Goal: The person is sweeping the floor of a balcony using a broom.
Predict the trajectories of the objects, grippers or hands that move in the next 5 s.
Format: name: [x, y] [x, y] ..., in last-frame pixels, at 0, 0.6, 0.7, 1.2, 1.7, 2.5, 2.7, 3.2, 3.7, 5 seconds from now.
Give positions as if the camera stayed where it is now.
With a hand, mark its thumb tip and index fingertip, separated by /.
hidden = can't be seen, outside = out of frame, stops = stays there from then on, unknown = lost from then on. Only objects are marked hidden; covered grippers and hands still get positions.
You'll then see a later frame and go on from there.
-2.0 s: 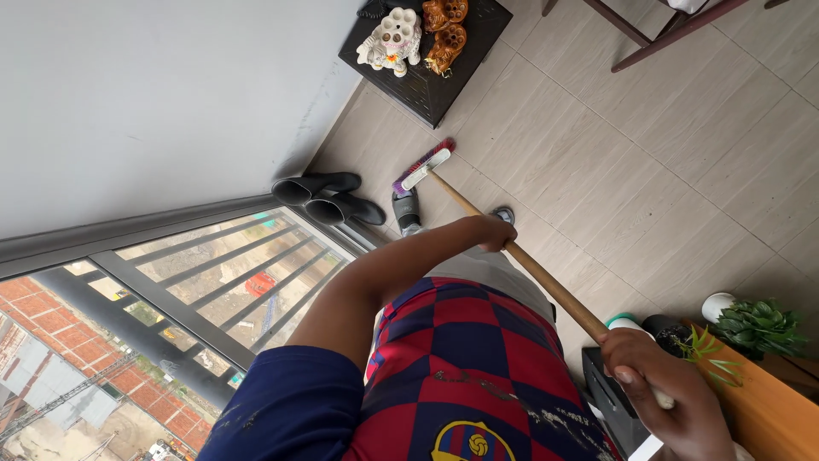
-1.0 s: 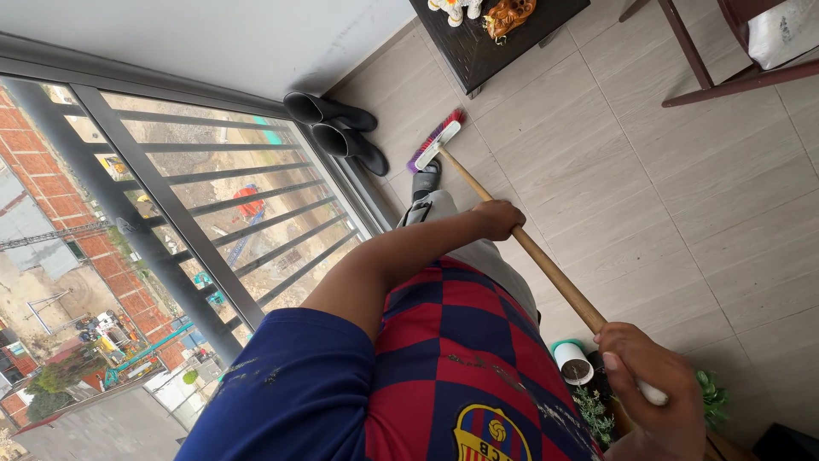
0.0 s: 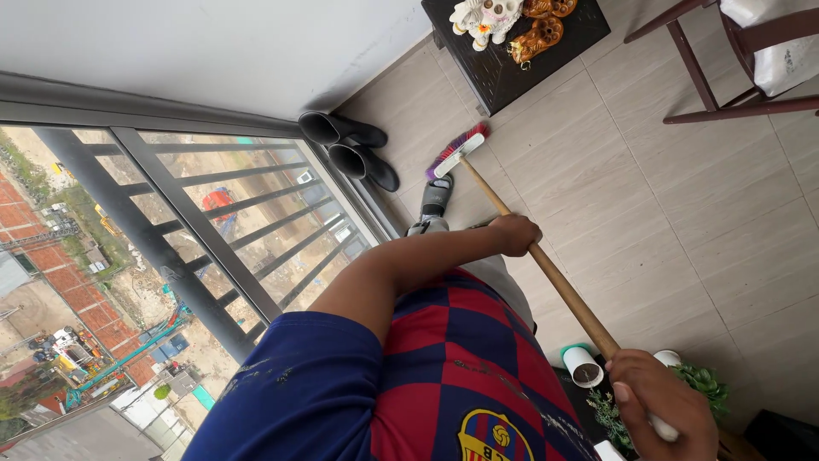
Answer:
broom with wooden handle and red-purple bristles: [500, 206] [498, 193] [506, 193] [564, 234] [496, 190] [549, 220] [515, 203] [547, 224] [541, 221] [506, 232]
left hand: [524, 247]/[528, 247] [492, 223]/[498, 221] [498, 225]/[501, 224] [539, 268]/[541, 269] [483, 221]/[485, 221] [518, 249]/[521, 252] [488, 235]/[497, 229] [518, 250]/[523, 249] [513, 253]/[522, 247] [490, 257]/[497, 253]
right hand: [617, 376]/[611, 387] [619, 362]/[623, 379] [615, 355]/[624, 382] [635, 451]/outside [581, 361]/[601, 385] [638, 418]/[659, 443] [602, 377]/[618, 390] [607, 394]/[629, 411] [651, 402]/[660, 412] [610, 395]/[636, 407]

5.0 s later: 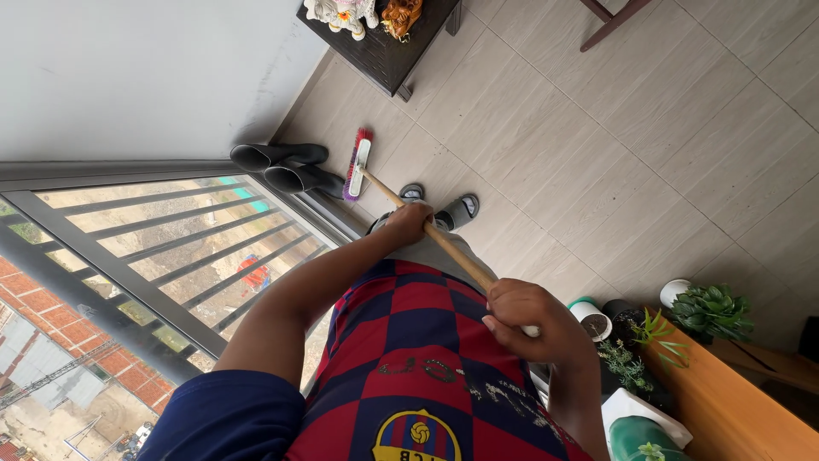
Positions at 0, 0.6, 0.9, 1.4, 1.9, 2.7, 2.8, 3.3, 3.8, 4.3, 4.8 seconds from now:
broom with wooden handle and red-purple bristles: [397, 200] [476, 196] [410, 186] [419, 176] [444, 167] [423, 142] [413, 132] [392, 119] [454, 135] [395, 102] [446, 149]
left hand: [425, 231]/[431, 225] [502, 236]/[504, 232] [451, 226]/[453, 218] [458, 212]/[465, 210] [480, 217]/[484, 215] [433, 203]/[435, 205] [423, 199]/[426, 202] [404, 178]/[407, 177] [442, 186]/[442, 187] [397, 161]/[401, 159] [439, 200]/[439, 199]
right hand: [491, 328]/[519, 331] [558, 397]/[593, 400] [536, 338]/[556, 341] [526, 295]/[536, 306] [556, 334]/[568, 355] [430, 320]/[426, 329] [416, 322]/[416, 332] [392, 264]/[422, 296] [398, 290]/[427, 318] [393, 250]/[429, 276] [400, 320]/[424, 346]

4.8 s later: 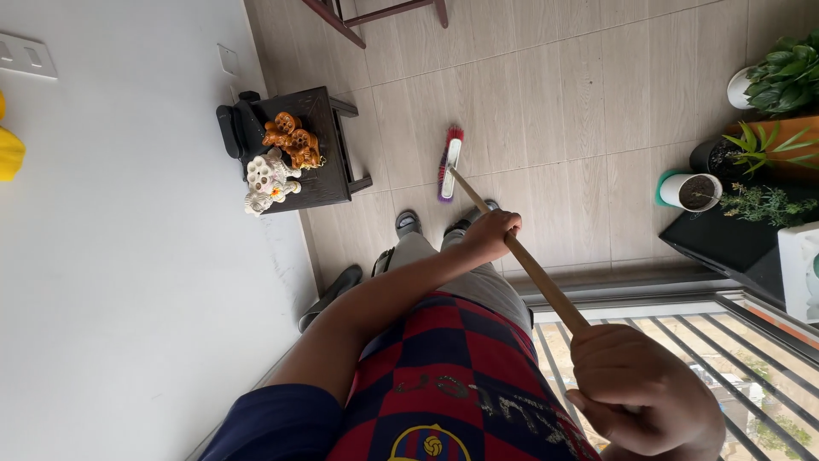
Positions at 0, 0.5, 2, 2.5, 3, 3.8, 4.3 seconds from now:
broom with wooden handle and red-purple bristles: [481, 205] [410, 192] [411, 164] [474, 163] [418, 146] [473, 127] [426, 140]
left hand: [512, 234]/[511, 234] [449, 211]/[448, 212] [451, 198]/[453, 200] [505, 205]/[505, 209] [451, 181]/[455, 183] [475, 170]/[475, 168] [448, 176]/[448, 179]
right hand: [573, 390]/[617, 399] [523, 348]/[552, 348] [537, 302]/[542, 322] [611, 359]/[614, 381] [574, 278]/[591, 300] [523, 314]/[557, 312] [542, 247]/[572, 278]

